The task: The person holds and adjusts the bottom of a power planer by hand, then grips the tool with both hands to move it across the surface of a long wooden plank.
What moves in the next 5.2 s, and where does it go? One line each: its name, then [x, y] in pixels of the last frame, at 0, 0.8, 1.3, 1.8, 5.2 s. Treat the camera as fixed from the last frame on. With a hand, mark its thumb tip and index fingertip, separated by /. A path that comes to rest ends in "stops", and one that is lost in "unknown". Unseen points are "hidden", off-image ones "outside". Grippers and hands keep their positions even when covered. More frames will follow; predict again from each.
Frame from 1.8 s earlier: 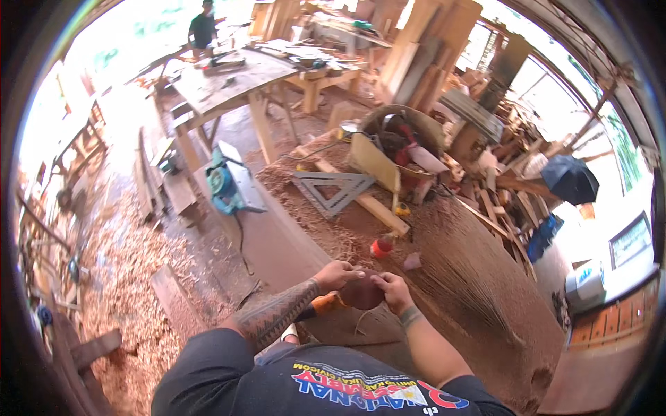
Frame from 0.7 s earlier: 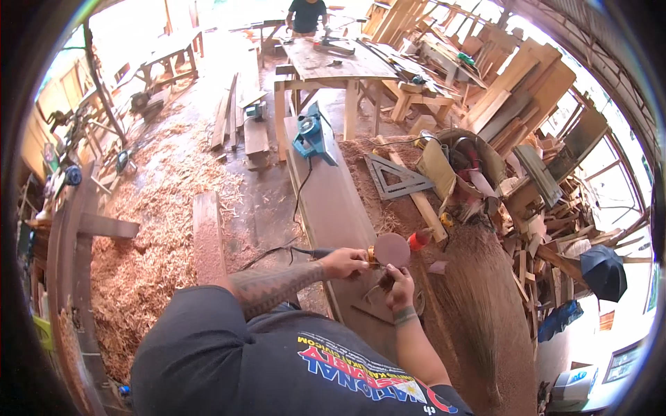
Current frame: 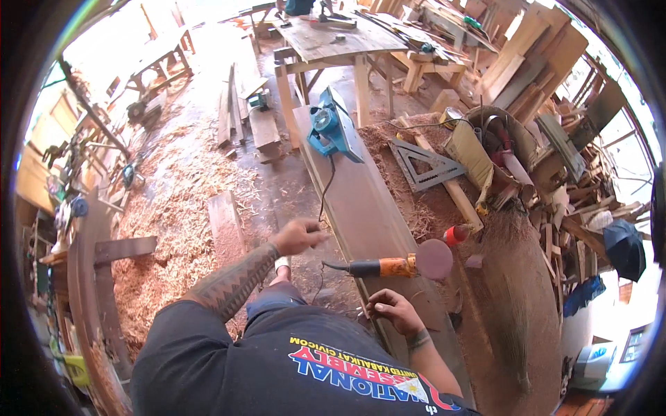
black planer power cord: [326, 189] [326, 189] [330, 212] [314, 214] [289, 167]
left hand: [329, 237]/[320, 243] [307, 152]/[312, 152] [302, 248]/[313, 243] [279, 236]/[282, 244] [269, 185]/[277, 186]
right hand: [376, 307]/[371, 301] [364, 203]/[364, 208] [357, 201]/[362, 208] [337, 203]/[341, 204] unknown

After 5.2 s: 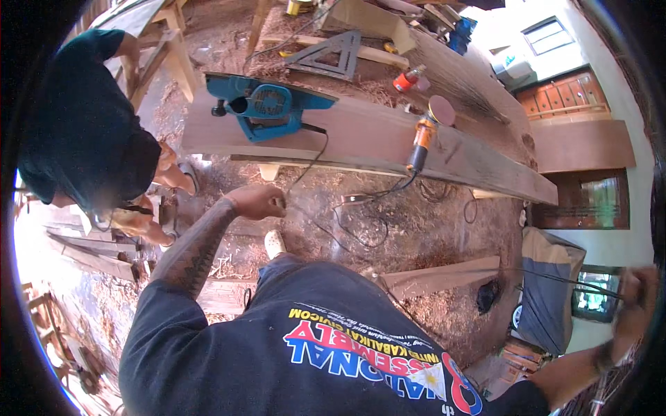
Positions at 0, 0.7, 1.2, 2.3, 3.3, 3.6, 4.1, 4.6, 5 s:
blue electric planer: [266, 107] [266, 107] [266, 107] [270, 101] [273, 93] stops
black planer power cord: [304, 175] [320, 158] [320, 158] hidden hidden hidden hidden hidden hidden
left hand: [283, 215]/[280, 206] [237, 191]/[237, 190] [203, 111]/[197, 116] [221, 91]/[208, 85] [215, 94]/[212, 87] [212, 93]/[211, 84] [211, 90]/[213, 81] [214, 87]/[214, 79] [215, 84]/[213, 80]
right hand: [611, 271]/[618, 264] [371, 202]/[374, 187] [320, 95]/[321, 101] [264, 78]/[257, 100] [282, 67]/[271, 76] [274, 62]/[269, 76] [277, 64]/[267, 73] [272, 62]/[274, 75] [276, 61]/[269, 71]

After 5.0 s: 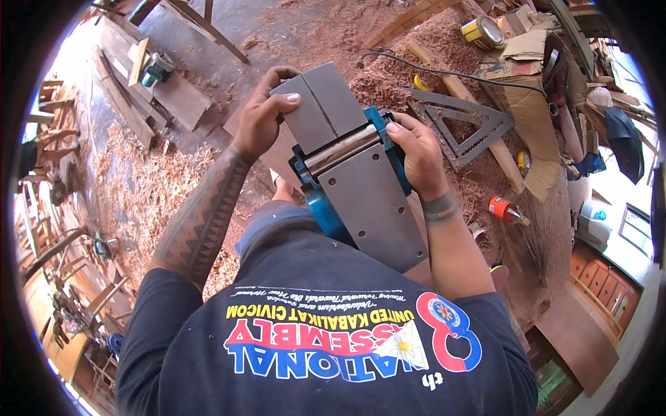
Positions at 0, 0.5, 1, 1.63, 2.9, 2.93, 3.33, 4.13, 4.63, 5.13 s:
blue electric planer: [350, 166] [353, 169] [347, 167] [346, 169] [351, 172] [347, 170] [343, 181] [328, 191] [343, 168] [362, 138]
left hand: [291, 97]/[299, 78] [328, 172]/[318, 131] [330, 204]/[333, 153] [325, 201]/[334, 158] [339, 151]/[334, 103] [341, 151]/[336, 100] [335, 158]/[333, 112] [287, 184]/[309, 131] [297, 174]/[301, 125] [338, 131]/[340, 82]
right hand: [391, 121]/[375, 121] [390, 124]/[375, 126] [389, 122]/[376, 126] [385, 120]/[374, 124] [376, 119]/[371, 113] [379, 120]/[374, 111] [359, 121]/[358, 114] [441, 239]/[409, 206] [409, 185]/[419, 158] [431, 143]/[440, 121]

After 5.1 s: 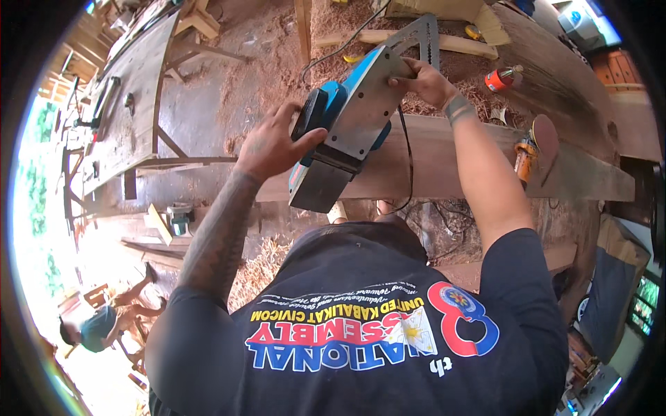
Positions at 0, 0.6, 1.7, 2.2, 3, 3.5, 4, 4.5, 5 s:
blue electric planer: [347, 127] [349, 146] [348, 154] [350, 154] [349, 154] [343, 154] [349, 154] stops
left hand: [322, 135]/[295, 108] [321, 160]/[340, 123] [322, 155]/[331, 128] [322, 153]/[332, 128] [321, 156]/[331, 128] [315, 165]/[327, 130] [323, 163]/[330, 129] [323, 160]/[329, 128] [324, 153]/[332, 129]
right hand: [388, 84]/[381, 66] [400, 108]/[416, 94] [443, 233]/[442, 215] outside outside outside outside [423, 405]/[439, 394] [424, 377]/[444, 348]

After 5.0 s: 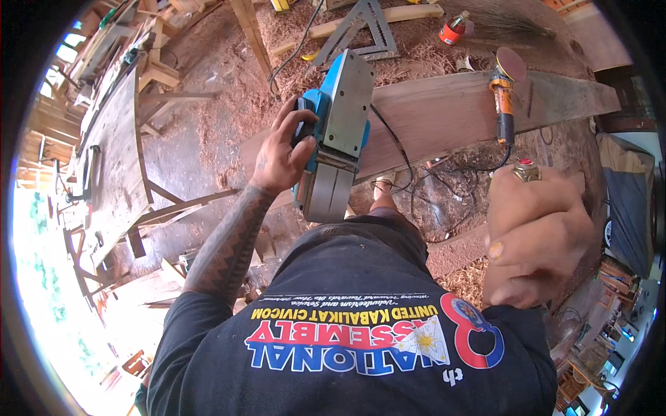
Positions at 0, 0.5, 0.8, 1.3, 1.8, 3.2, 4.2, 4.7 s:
blue electric planer: [335, 135] [334, 134] [333, 134] [335, 134] [337, 132] [325, 154] [336, 139] [338, 134]
left hand: [310, 140]/[312, 117] [310, 141]/[311, 115] [310, 141]/[310, 116] [309, 141]/[310, 113] [310, 142]/[311, 113] [307, 121]/[318, 102] [267, 129]/[295, 118] [268, 109]/[290, 102]
right hand: [485, 311]/[495, 263] [481, 289]/[485, 233] [477, 282]/[480, 226] [428, 185]/[426, 164] [411, 228]/[415, 219] [327, 138]/[333, 77] [333, 119]/[327, 89] [343, 97]/[348, 86]

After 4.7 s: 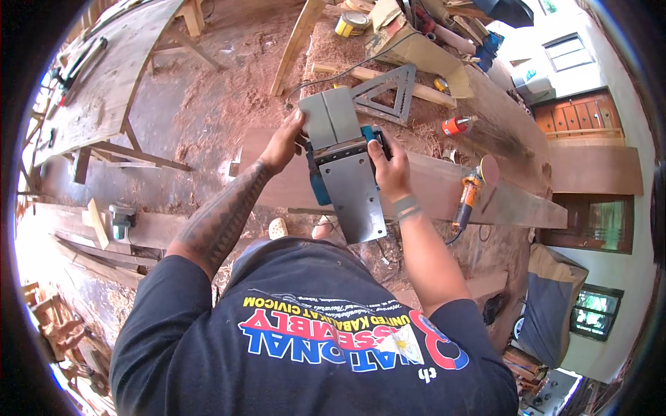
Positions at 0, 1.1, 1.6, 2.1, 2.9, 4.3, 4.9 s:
blue electric planer: [343, 166] [346, 177] [346, 168] [351, 180] stops
left hand: [299, 113]/[312, 117] [322, 138]/[308, 127] [325, 137]/[312, 130] [336, 147]/[317, 154] [342, 124]/[344, 134] [355, 156]/[334, 151] [355, 155]/[337, 151]
right hand: [371, 141]/[373, 133] [366, 144]/[360, 144] [371, 136]/[354, 144] [364, 180]/[362, 157] [388, 213]/[384, 174] stops

